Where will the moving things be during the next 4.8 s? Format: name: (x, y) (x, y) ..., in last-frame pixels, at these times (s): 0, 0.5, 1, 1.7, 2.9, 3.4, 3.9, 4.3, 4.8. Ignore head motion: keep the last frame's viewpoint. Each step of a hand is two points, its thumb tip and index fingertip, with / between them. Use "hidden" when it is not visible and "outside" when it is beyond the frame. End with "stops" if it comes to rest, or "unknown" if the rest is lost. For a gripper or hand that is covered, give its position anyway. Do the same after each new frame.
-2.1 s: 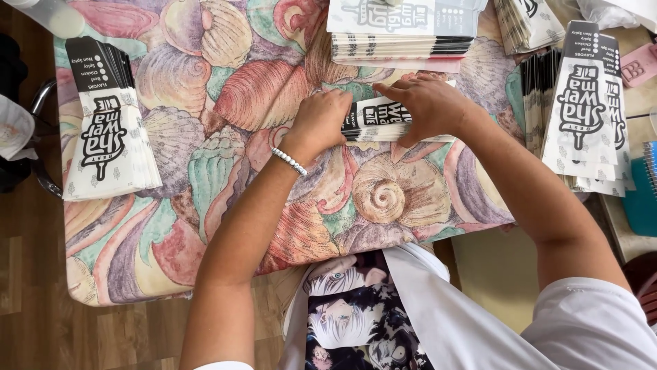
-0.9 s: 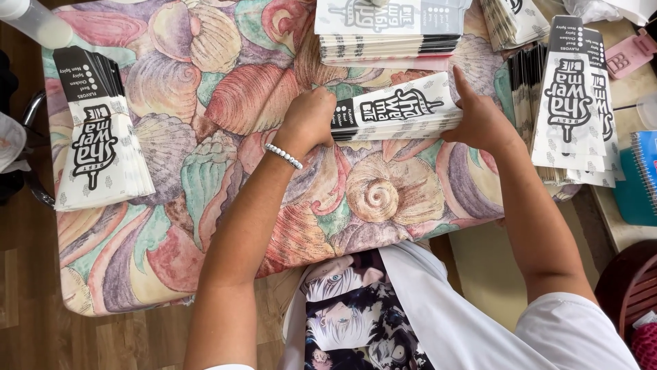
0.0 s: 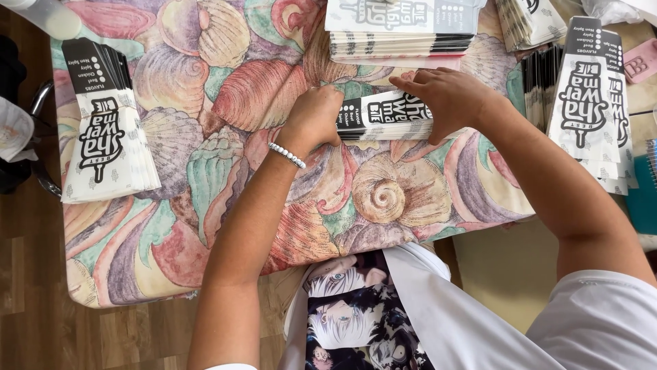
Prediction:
left hand: (337, 149)/(334, 114) (340, 149)/(334, 117) (341, 150)/(335, 117) (338, 146)/(338, 115) (362, 135)/(365, 105) (372, 127)/(382, 113) (399, 135)/(390, 94) (398, 139)/(395, 107) (395, 144)/(389, 119)
right hand: (431, 149)/(390, 77) (429, 149)/(394, 74) (409, 130)/(400, 49) (366, 138)/(362, 102) (400, 140)/(398, 96) (398, 141)/(384, 96) (402, 140)/(393, 93) (438, 145)/(427, 83) (431, 147)/(410, 89)

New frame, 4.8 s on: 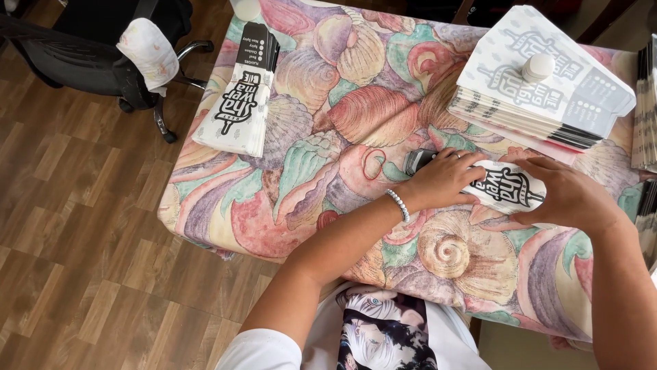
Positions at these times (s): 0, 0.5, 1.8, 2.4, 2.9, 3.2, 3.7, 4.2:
left hand: (474, 203)/(479, 179) (473, 202)/(483, 178) (473, 201)/(477, 180) (482, 186)/(486, 156) (487, 190)/(493, 153) (470, 189)/(478, 154) stops
right hand: (512, 221)/(511, 159) (512, 218)/(516, 159) (499, 199)/(511, 157) (486, 207)/(501, 157) (486, 208)/(499, 156) (485, 208)/(501, 156) (475, 181)/(482, 152) (487, 198)/(515, 158)

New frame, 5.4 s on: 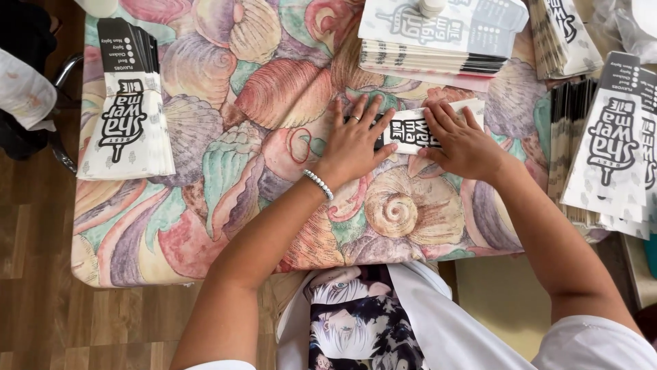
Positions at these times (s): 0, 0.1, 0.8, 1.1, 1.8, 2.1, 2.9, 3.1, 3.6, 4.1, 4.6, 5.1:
stack of printed shawarma paper bags: (413, 131) (411, 130) (412, 130) (409, 131) (409, 130) (411, 130) (409, 125) (409, 92) (406, 87) (416, 82) (430, 100) (377, 93)
left hand: (396, 147)/(392, 112) (397, 146)/(392, 113) (398, 146)/(384, 102) (392, 147)/(380, 106) (378, 140)/(378, 111) (385, 155)/(377, 114) (367, 111)/(388, 94) (434, 92)/(379, 3) (414, 112)/(383, 91) (420, 114)/(390, 110) (418, 126)/(405, 98) (379, 88)/(374, 86)
right hand: (420, 155)/(424, 112) (423, 154)/(428, 111) (444, 128)/(465, 58) (385, 135)/(383, 102) (420, 162)/(432, 104) (419, 161)/(428, 104) (422, 113)/(406, 101) (434, 86)/(431, 82) (418, 108)/(426, 61) (433, 103)/(413, 115) (427, 105)/(413, 108) (405, 115)/(395, 91)

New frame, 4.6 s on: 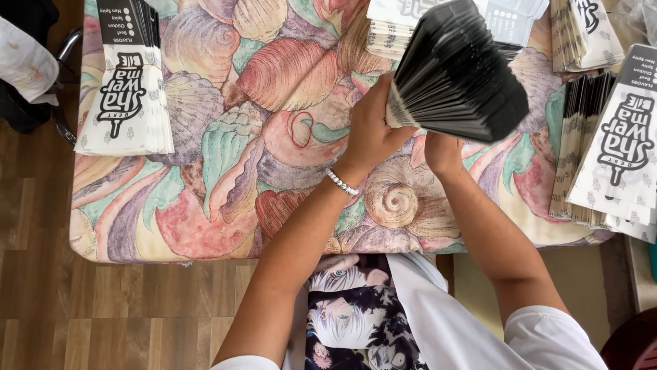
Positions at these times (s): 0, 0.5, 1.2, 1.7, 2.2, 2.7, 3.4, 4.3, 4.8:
stack of printed shawarma paper bags: (436, 87) (381, 78) (245, 80) (286, 98) (290, 109) (301, 101) (336, 118) (346, 117) (348, 126)
red rubber band: (301, 128) (301, 128) (309, 97) (317, 67) (329, 62) (383, 40) (381, 66) (344, 61) (353, 55)
left hand: (422, 114)/(410, 84) (383, 72)/(378, 70) (244, 67)/(236, 56) (287, 95)/(292, 74) (290, 104)/(291, 76) (306, 102)/(305, 92) (338, 128)/(330, 90) (348, 129)/(304, 118) (337, 112)/(307, 114)
right hand: (433, 93)/(418, 95) (409, 103)/(401, 77) (316, 112)/(307, 115) (311, 48)/(312, 44) (330, 55)/(327, 13) (361, 14)/(368, 48) (342, 107)/outside (333, 122)/outside (339, 116)/(375, 2)

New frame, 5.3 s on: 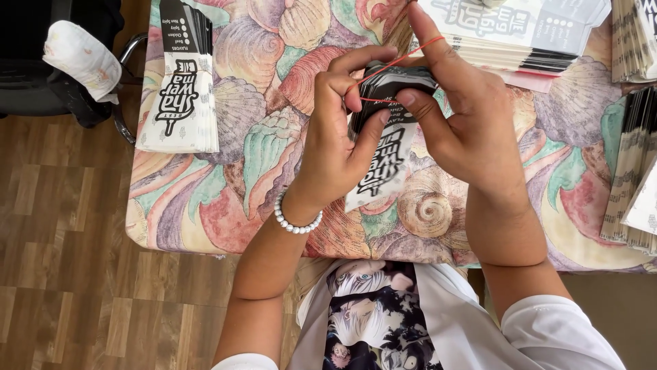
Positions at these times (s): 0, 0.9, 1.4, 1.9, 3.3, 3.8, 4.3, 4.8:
stack of printed shawarma paper bags: (388, 128) (391, 132) (385, 131) (383, 120) (398, 107) (397, 102) (402, 103) (398, 108)
red rubber band: (400, 60) (399, 79) (392, 132) (385, 110) hidden (391, 104) hidden hidden
left hand: (380, 104)/(355, 110) (384, 129)/(352, 132) (385, 137)/(346, 130) (383, 133)/(364, 122) (395, 130)/(373, 125) (394, 128)/(368, 121) (399, 135)/(380, 125) (365, 117)/(367, 101)
right hand: (402, 88)/(416, 12) (390, 149)/(391, 62) (404, 151)/(432, 132) (385, 127)/(389, 98) (403, 140)/(395, 123) (401, 133)/(399, 112) (396, 141)/(438, 60) (379, 115)/(392, 93)

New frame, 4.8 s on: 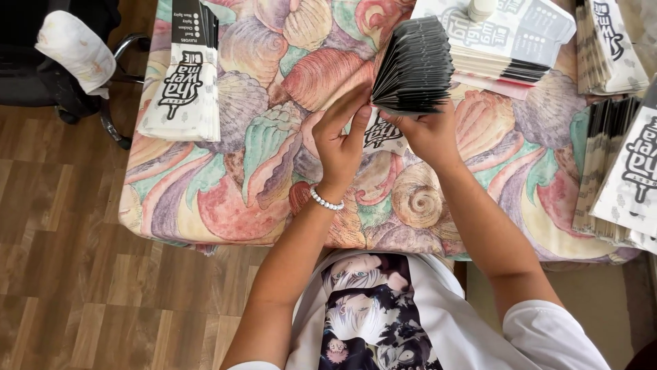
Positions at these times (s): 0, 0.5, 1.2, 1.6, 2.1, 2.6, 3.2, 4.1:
stack of printed shawarma paper bags: (398, 101) (400, 100) (395, 98) (384, 91) (268, 74) (264, 75) (260, 62) (260, 80)
red rubber band: hidden hidden (397, 98) (328, 81) (264, 65) (264, 46) hidden hidden
left hand: (369, 106)/(372, 90) (368, 112)/(369, 98) (369, 116)/(363, 96) (363, 106)/(360, 95) (270, 65)/(243, 57) (291, 56)/(223, 24) (283, 40)/outside (287, 57)/(226, 11)
right hand: (379, 109)/(391, 89) (423, 101)/(405, 79) (421, 105)/(405, 103) (397, 117)/(403, 109) (283, 79)/(286, 78) (283, 77)/(291, 80) (305, 22)/(284, 55) (346, 20)/(343, 11)

